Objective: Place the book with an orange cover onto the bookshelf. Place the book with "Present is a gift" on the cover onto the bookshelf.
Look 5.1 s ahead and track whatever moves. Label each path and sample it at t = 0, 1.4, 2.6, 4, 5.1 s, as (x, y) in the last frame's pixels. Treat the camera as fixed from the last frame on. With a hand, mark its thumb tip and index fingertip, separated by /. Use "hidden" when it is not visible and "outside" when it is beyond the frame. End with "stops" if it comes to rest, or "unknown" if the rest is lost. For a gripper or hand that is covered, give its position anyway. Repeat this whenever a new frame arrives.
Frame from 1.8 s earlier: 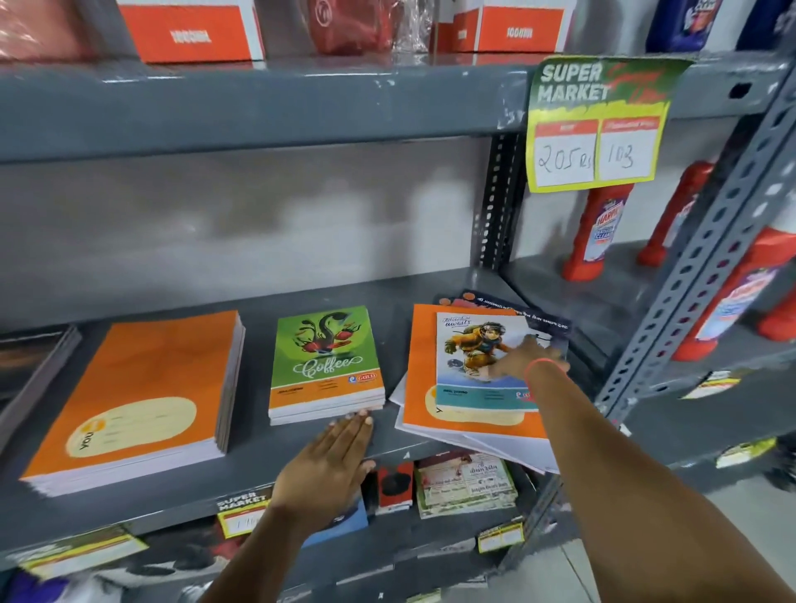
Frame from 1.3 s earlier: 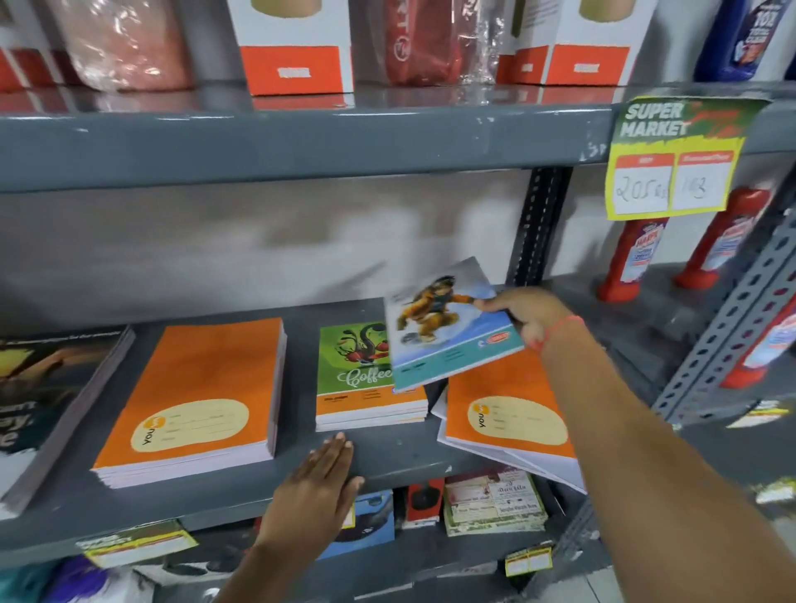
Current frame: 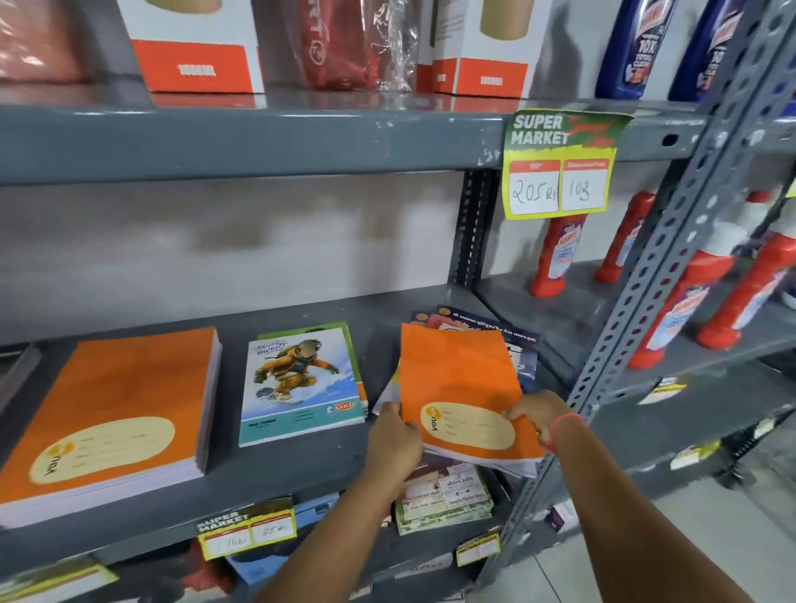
orange notebook with cream label: (463, 388) (95, 416) (113, 423) stops
"Present is a gift" book: (522, 358) (522, 358) (469, 365) outside hidden
"Present is a gift" book: hidden (455, 437) (455, 437) hidden (460, 385)
left hand: (411, 418)/(417, 410) (42, 452)/(47, 417) (401, 355)/(392, 356) outside (393, 428)/(387, 418)
right hand: (504, 424)/(515, 416) (219, 381)/(254, 360) (519, 388)/(524, 386) outside (526, 432)/(531, 438)

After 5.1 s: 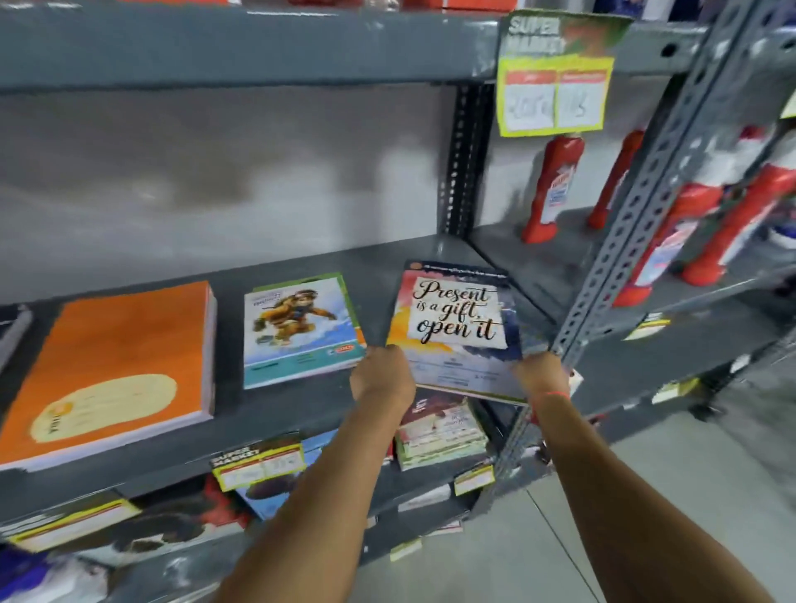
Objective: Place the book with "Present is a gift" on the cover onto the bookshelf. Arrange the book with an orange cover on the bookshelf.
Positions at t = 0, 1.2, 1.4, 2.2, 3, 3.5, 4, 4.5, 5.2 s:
"Present is a gift" book: (455, 328) (190, 278) outside outside outside outside outside outside outside
left hand: (391, 366)/(385, 359) (54, 367)/(22, 384) outside outside outside outside outside outside outside
right hand: (518, 365)/(523, 371) (258, 303)/(250, 311) (50, 349)/(16, 364) outside outside outside outside outside outside

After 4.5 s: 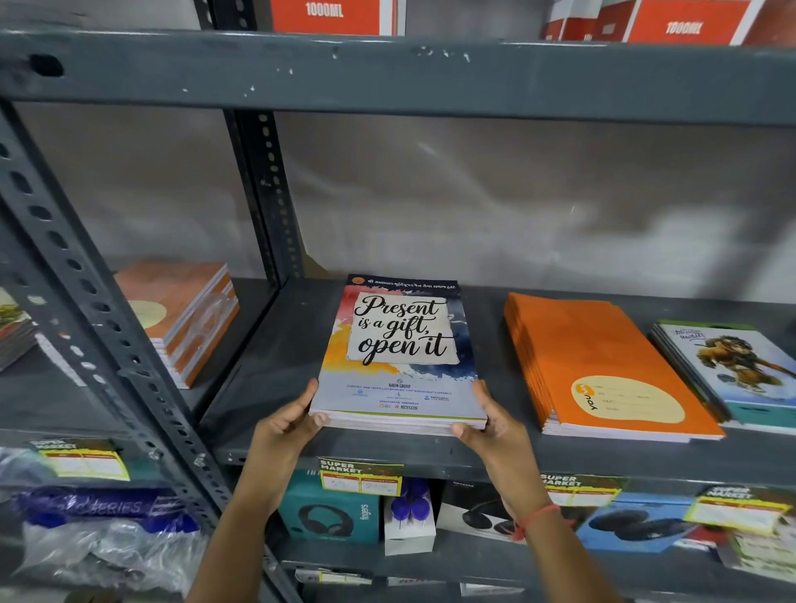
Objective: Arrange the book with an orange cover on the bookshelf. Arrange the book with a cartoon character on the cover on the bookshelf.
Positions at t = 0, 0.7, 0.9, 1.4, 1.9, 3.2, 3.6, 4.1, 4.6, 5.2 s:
left hand: (332, 414)/(317, 382) (322, 414)/(316, 383) (320, 414)/(313, 386) (329, 400)/(306, 374) (632, 399)/(539, 367) (575, 422)/(550, 390) (572, 415)/(545, 393) (583, 407)/(547, 382) (777, 408)/(703, 379) (756, 423)/(723, 389)
right hand: (450, 429)/(469, 381) (458, 418)/(466, 381) (458, 415)/(466, 381) (480, 417)/(490, 377) (760, 400)/(747, 388) (699, 421)/(690, 384) (692, 420)/(687, 387) (715, 416)/(699, 391) outside outside

